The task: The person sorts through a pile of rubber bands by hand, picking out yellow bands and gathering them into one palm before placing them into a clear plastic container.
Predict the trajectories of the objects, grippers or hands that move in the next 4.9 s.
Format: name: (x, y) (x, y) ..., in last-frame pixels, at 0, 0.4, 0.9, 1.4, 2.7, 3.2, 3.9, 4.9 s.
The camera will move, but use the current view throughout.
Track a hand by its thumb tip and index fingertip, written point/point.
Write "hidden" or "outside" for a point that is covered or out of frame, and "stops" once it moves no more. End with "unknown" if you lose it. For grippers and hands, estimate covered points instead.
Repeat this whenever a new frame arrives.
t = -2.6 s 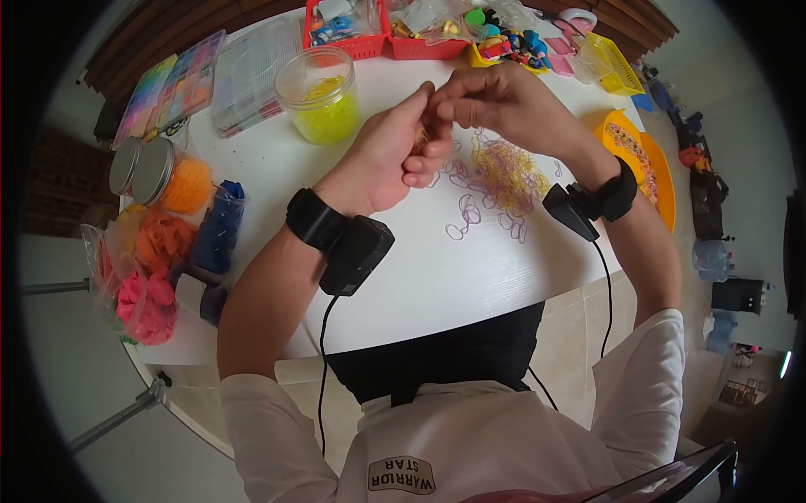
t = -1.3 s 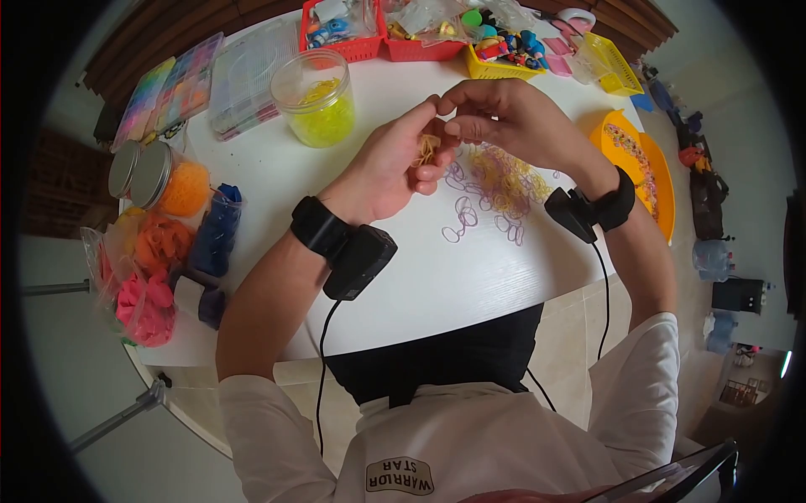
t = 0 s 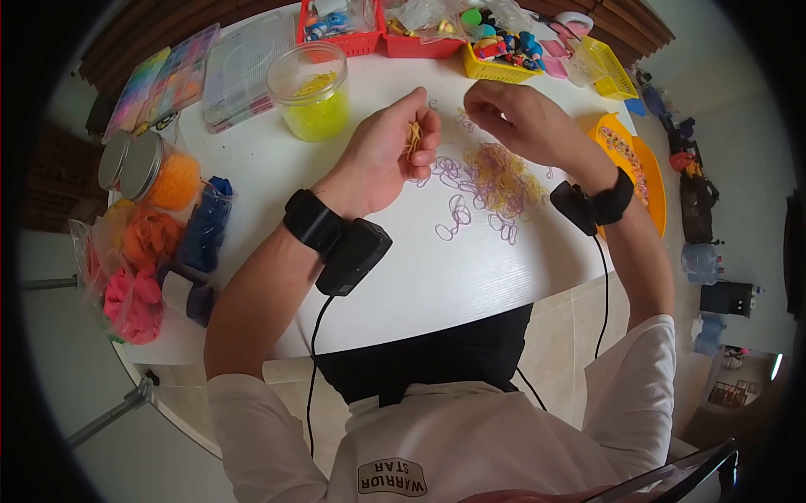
bunch of yellow rubber bands: (413, 137) (418, 142) (425, 148) (432, 154) hidden hidden (407, 197) (412, 206)
left hand: (419, 93)/(429, 125) (429, 99)/(421, 135) (426, 94)/(415, 135) (442, 106)/(456, 139) (442, 100)/(441, 131) (365, 149)/(387, 193) (404, 153)/(416, 182) (483, 160)/(486, 175)
right hand: (479, 120)/(475, 115) (470, 141)/(469, 133) (498, 140)/(494, 140) (478, 144)/(468, 133) (504, 140)/(496, 136) (498, 152)/(493, 147) (498, 172)/(496, 173) (514, 182)/(503, 170)

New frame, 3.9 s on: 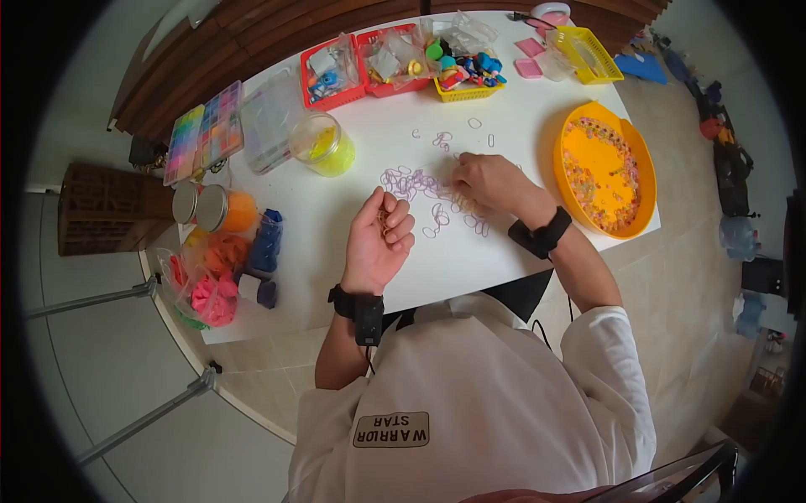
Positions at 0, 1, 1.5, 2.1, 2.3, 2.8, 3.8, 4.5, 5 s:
bunch of yellow rubber bands: (383, 219) (389, 222) (393, 224) (380, 230) (390, 226) (397, 227) (412, 227) (447, 235) (444, 234)
left hand: (380, 190)/(385, 210) (434, 185)/(438, 195) (392, 203)/(396, 204) (379, 206)/(385, 222) (390, 200)/(395, 216) (457, 189)/(460, 195) (416, 198)/(421, 207) (442, 194)/(458, 211) (408, 191)/(405, 224)
right hand: (463, 183)/(465, 183) (459, 197)/(452, 189) (504, 152)/(496, 144) (494, 181)/(486, 172) (498, 176)/(492, 166) (472, 198)/(472, 191) (495, 189)/(491, 189) (458, 232)/(452, 215) (513, 215)/(511, 209)

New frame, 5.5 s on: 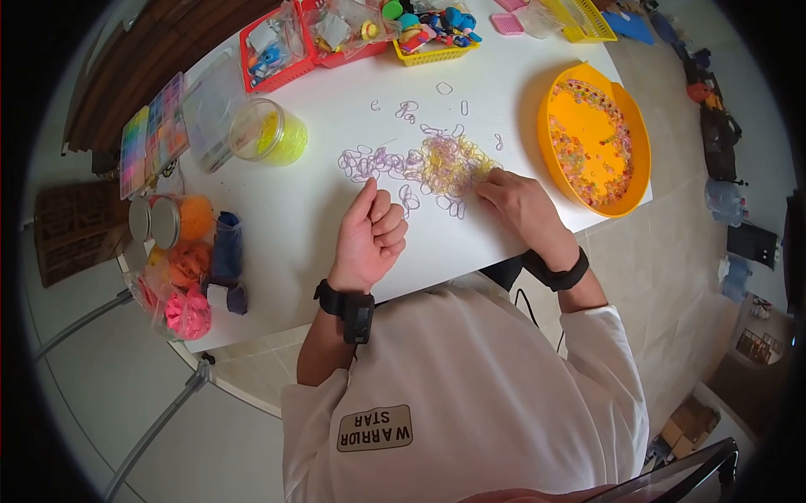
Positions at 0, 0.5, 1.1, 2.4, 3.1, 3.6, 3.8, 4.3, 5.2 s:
bunch of yellow rubber bands: (411, 224) (409, 222) hidden hidden (413, 238) hidden hidden hidden (389, 231)
left hand: (370, 181)/(371, 219) (394, 187)/(418, 200) (356, 182)/(362, 223) (357, 192)/(355, 234) (406, 199)/(427, 214) (373, 190)/(376, 229) (360, 188)/(363, 234) (363, 192)/(365, 232) (386, 199)/(396, 216)
right hand: (487, 199)/(490, 198) (444, 236)/(443, 227) (516, 179)/(512, 173) (503, 187)/(504, 183) (429, 249)/(422, 232) (501, 180)/(499, 176) (506, 176)/(504, 174) (508, 172)/(508, 168) (478, 190)/(472, 181)

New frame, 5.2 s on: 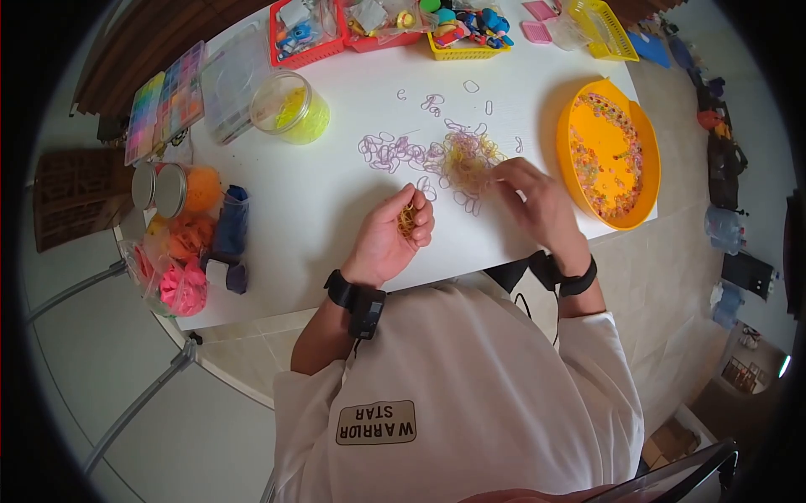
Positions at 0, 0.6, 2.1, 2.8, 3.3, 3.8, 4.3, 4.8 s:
bunch of yellow rubber bands: (407, 220) hidden hidden (403, 220) (403, 220) (403, 221) (403, 221) (423, 224)
left hand: (407, 188)/(416, 206) (403, 187)/(414, 198) (392, 181)/(386, 221) (402, 183)/(406, 210) (407, 181)/(405, 214) (393, 177)/(385, 220) (406, 185)/(406, 214) (419, 192)/(436, 201)
right hand: (500, 188)/(495, 179) (494, 195)/(496, 189) (498, 211)/(495, 203) (485, 210)/(484, 202) (467, 203)/(464, 192) (506, 162)/(506, 157) (505, 175)/(497, 167) (453, 223)/(441, 213)

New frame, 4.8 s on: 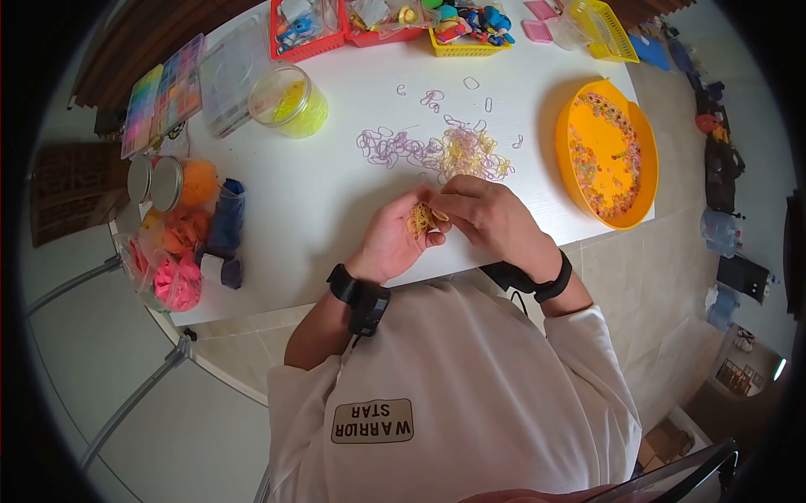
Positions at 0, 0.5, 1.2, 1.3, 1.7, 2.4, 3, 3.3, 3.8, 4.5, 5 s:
bunch of yellow rubber bands: (421, 220) (413, 218) (401, 216) (400, 215) (420, 221) hidden hidden (418, 221) hidden hidden hidden
left hand: (417, 188)/(434, 197) (396, 169)/(388, 210) (396, 174)/(390, 213) (402, 177)/(401, 209) (419, 185)/(433, 198) (387, 172)/(381, 217) (397, 174)/(389, 214) (427, 182)/(419, 219) (438, 198)/(428, 217) (396, 177)/(391, 216) (401, 173)/(395, 214)
right hand: (452, 219)/(440, 208) (518, 174)/(515, 165) (512, 172)/(510, 164) (506, 178)/(502, 169) (442, 220)/(433, 205) (517, 168)/(512, 160) (517, 175)/(516, 170) (470, 213)/(467, 202) (472, 213)/(468, 203) (501, 163)/(502, 158) (511, 169)/(512, 162)

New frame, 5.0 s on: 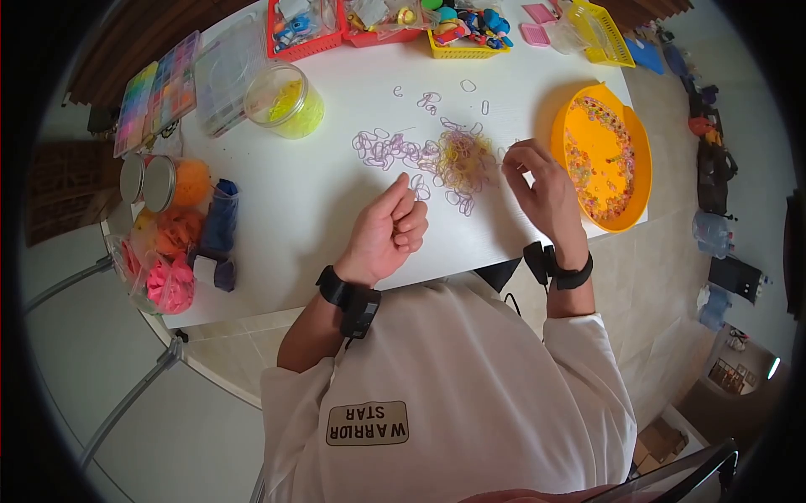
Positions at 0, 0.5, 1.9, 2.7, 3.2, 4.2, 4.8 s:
left hand: (398, 175)/(392, 217) (417, 181)/(430, 199) (414, 183)/(435, 197) (400, 177)/(388, 216) (414, 178)/(433, 196) (399, 174)/(394, 217) (416, 180)/(435, 200)
right hand: (508, 172)/(509, 165) (445, 222)/(439, 212) (446, 219)/(436, 205) (496, 155)/(496, 148) (444, 217)/(437, 202) (497, 147)/(494, 141) (452, 224)/(432, 205)

